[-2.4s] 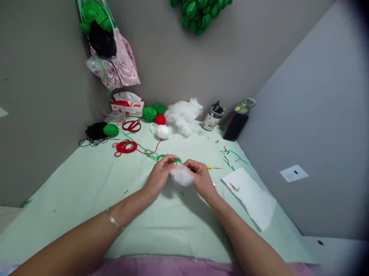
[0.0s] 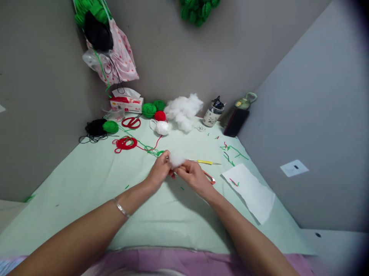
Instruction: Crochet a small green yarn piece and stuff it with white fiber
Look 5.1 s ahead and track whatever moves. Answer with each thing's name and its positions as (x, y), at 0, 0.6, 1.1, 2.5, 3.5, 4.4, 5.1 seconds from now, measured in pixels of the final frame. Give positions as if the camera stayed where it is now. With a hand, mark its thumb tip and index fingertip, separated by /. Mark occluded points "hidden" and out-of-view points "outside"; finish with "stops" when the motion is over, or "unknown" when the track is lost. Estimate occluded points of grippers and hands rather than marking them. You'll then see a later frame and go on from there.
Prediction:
small green crochet piece: hidden hidden (169, 161) (177, 159) (178, 158) (176, 157) (173, 160)
tuft of white fiber stuffing: (178, 158) (183, 153) (176, 155) (183, 170) (179, 170) (179, 164) (177, 167)
left hand: (178, 163)/(173, 161) (184, 161)/(176, 161) (178, 161)/(171, 158) (181, 163)/(176, 158) (182, 162)/(177, 157) (152, 142)/(162, 146) unknown
right hand: (176, 170)/(178, 176) (182, 162)/(183, 167) (175, 168)/(175, 174) (181, 167)/(184, 171) (183, 163)/(184, 169) (179, 163)/(186, 169) (177, 168)/(182, 173)

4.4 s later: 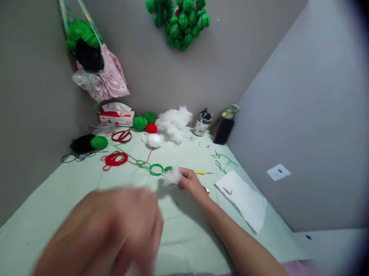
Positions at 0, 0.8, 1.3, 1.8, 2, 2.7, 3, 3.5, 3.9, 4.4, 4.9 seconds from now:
small green crochet piece: (168, 169) (166, 173) (167, 172) (173, 166) (171, 169) (170, 170) (166, 173) (167, 169) (163, 174) (167, 171) (162, 175)
tuft of white fiber stuffing: (172, 177) (170, 181) (172, 179) (178, 175) (169, 182) (169, 185) (165, 188) (171, 181) (165, 187) (176, 170) (168, 171)
right hand: (172, 176)/(178, 181) (169, 181)/(176, 186) (170, 181)/(178, 184) (176, 176)/(181, 180) (173, 177)/(176, 182) (172, 175)/(177, 185) (169, 185)/(171, 190) (174, 175)/(176, 182) (167, 190)/(172, 191) (175, 173)/(177, 179) (166, 186)/(168, 191)

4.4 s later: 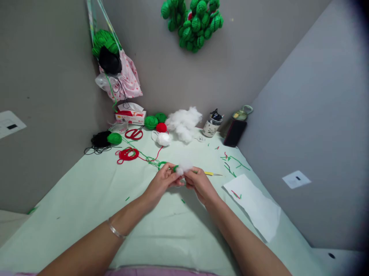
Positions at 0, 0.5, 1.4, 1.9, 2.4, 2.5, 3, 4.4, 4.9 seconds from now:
tuft of white fiber stuffing: (184, 168) (176, 169) (182, 169) (178, 166) (177, 170) (176, 172) (182, 166) (172, 181) (176, 182)
left hand: (183, 171)/(178, 171) (178, 173)/(174, 172) (180, 172)/(174, 171) (176, 170)/(172, 172) (179, 173)/(171, 170) (177, 174)/(170, 170) (180, 171)/(173, 169) (177, 172)/(172, 170) (179, 169)/(175, 169)
right hand: (183, 171)/(184, 177) (173, 183)/(175, 188) (180, 177)/(178, 184) (177, 176)/(179, 184) (176, 178)/(179, 185) (174, 179)/(177, 187) (178, 173)/(178, 180) (176, 180)/(180, 188) (180, 174)/(182, 181)

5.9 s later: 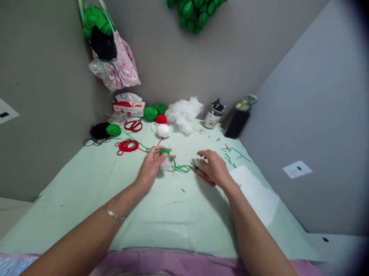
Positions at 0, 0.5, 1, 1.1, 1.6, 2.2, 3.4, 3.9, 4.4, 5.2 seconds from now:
small green crochet piece: (165, 152) (170, 154) (170, 156) (170, 156) (170, 155) (171, 157) (170, 158) (168, 157) (166, 151) (176, 159)
tuft of white fiber stuffing: (165, 164) (168, 165) (169, 166) (169, 167) (169, 167) (170, 168) hidden hidden (164, 165) (176, 169)
yellow-handled crochet hook: (203, 163) (194, 160) (190, 177) (191, 177) (188, 178) (190, 180) (189, 183) (186, 183) (184, 175) (188, 172)
left hand: (170, 152)/(166, 149) (174, 157)/(174, 150) (175, 159)/(175, 151) (174, 159)/(176, 151) (174, 159)/(175, 151) (174, 160)/(176, 153) (173, 160)/(175, 156) (171, 158)/(174, 155) (168, 153)/(170, 149) (174, 158)/(180, 157)
right hand: (201, 158)/(196, 156) (188, 159)/(185, 161) (179, 166)/(171, 169) (179, 166)/(171, 169) (177, 166)/(171, 169) (177, 166)/(172, 172) (175, 168)/(171, 175) (175, 170)/(165, 174) (176, 166)/(172, 168) (176, 162)/(182, 169)

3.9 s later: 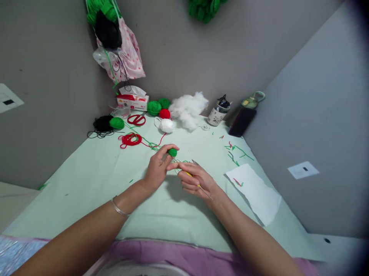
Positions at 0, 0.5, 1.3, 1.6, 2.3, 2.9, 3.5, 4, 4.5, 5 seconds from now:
small green crochet piece: (172, 153) (170, 146) (180, 155) (182, 153) (175, 154) (176, 153) (175, 156) (168, 145) (176, 150) (179, 153)
tuft of white fiber stuffing: hidden (168, 160) (180, 164) (185, 165) (178, 166) (177, 166) (173, 161) (169, 157) (177, 161) (181, 165)
yellow-handled crochet hook: (192, 179) (189, 170) (192, 168) (194, 169) (195, 171) (194, 173) (187, 176) (196, 162) (203, 152) (203, 152)
left hand: (175, 153)/(178, 151) (172, 148)/(174, 145) (178, 153)/(184, 153) (185, 158)/(187, 148) (179, 156)/(181, 150) (179, 157)/(180, 150) (175, 158)/(180, 158) (170, 148)/(173, 145) (177, 150)/(181, 148) (180, 155)/(183, 151)
right hand: (179, 165)/(169, 169) (181, 161)/(176, 163) (180, 157)/(186, 165) (182, 155)/(190, 165) (187, 157)/(180, 161) (184, 160)/(179, 165) (177, 169)/(176, 175) (184, 164)/(177, 168) (179, 166)/(177, 169) (188, 154)/(189, 156)

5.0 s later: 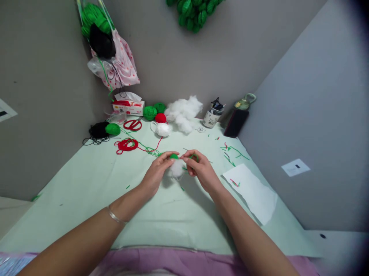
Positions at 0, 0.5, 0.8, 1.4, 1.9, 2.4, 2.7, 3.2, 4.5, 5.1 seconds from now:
left hand: (176, 159)/(179, 154) (178, 161)/(181, 156) (179, 163)/(179, 158) (178, 163)/(177, 159) (175, 161)/(172, 159) (172, 159)/(171, 153) (176, 162)/(175, 156) (177, 159)/(177, 157) (175, 161)/(171, 158) (180, 161)/(175, 158)
right hand: (183, 157)/(185, 159) (180, 161)/(185, 171) (180, 161)/(185, 172) (179, 163)/(183, 170) (173, 167)/(178, 175) (181, 162)/(184, 168) (183, 157)/(184, 160) (179, 163)/(184, 170) (176, 167)/(177, 173) (180, 162)/(182, 169)

